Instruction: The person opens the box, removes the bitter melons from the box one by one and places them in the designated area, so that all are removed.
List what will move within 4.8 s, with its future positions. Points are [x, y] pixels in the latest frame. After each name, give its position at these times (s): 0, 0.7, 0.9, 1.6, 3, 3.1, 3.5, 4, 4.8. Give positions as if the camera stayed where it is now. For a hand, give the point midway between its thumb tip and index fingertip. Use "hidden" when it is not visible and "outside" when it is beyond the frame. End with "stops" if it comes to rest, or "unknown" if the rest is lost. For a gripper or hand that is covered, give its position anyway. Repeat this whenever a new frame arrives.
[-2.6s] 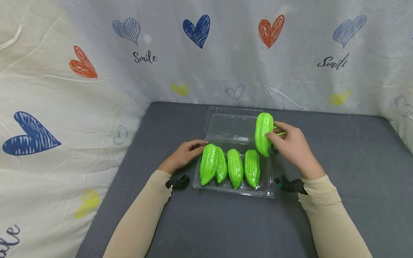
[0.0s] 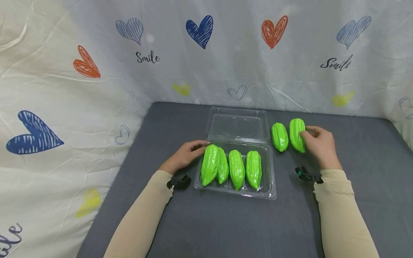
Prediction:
right hand: [303, 128] [301, 130] [301, 130] [301, 129] [303, 124] [302, 124] [297, 124] [286, 124] [265, 130]

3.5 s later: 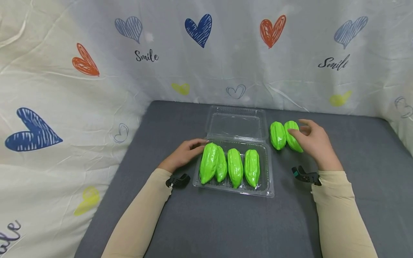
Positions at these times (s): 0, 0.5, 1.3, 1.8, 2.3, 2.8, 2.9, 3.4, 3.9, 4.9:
right hand: [295, 123] [284, 123] [263, 129] [249, 135] [238, 144] [232, 149] [231, 149] [224, 148] [214, 150] [210, 151]

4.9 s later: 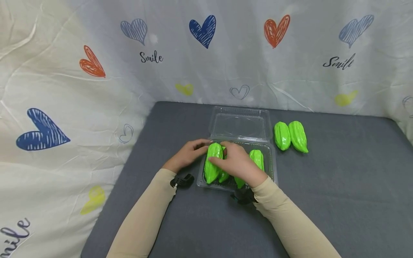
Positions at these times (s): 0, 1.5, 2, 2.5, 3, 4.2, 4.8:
green bitter melon: [213, 163] [237, 162] [249, 154] [262, 145] [273, 139] [300, 130] [310, 130]
right hand: [214, 151] [237, 149] [250, 141] [264, 132] [276, 125] [306, 117] [317, 118]

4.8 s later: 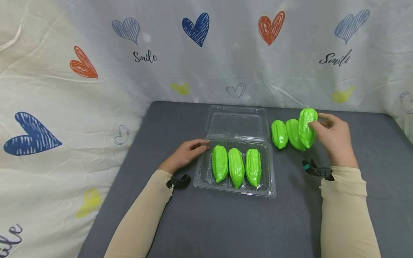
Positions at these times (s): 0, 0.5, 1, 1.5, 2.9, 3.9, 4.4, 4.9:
green bitter melon: [307, 128] [313, 128] [313, 133] [311, 136] stops
right hand: [314, 116] [319, 118] [320, 123] [319, 126] [315, 126] [311, 129] [317, 128] [323, 132]

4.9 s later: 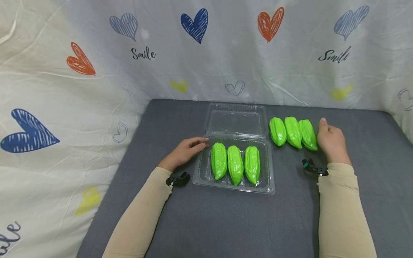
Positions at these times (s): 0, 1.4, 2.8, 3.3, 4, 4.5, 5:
right hand: [321, 129] [293, 117] [252, 141] [252, 152] [250, 156] stops

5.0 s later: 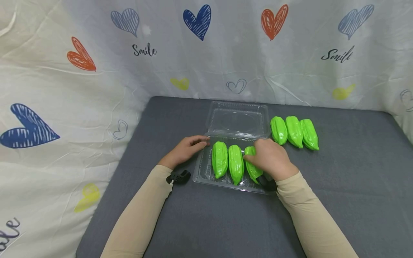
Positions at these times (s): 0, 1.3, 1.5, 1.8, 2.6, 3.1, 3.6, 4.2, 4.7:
green bitter melon: [254, 165] [259, 153] [263, 151] [271, 147] [285, 149] [286, 154] [285, 160] [285, 163] [284, 165]
right hand: [250, 158] [256, 141] [261, 137] [269, 132] [288, 140] [286, 146] [286, 151] [284, 154] [283, 156]

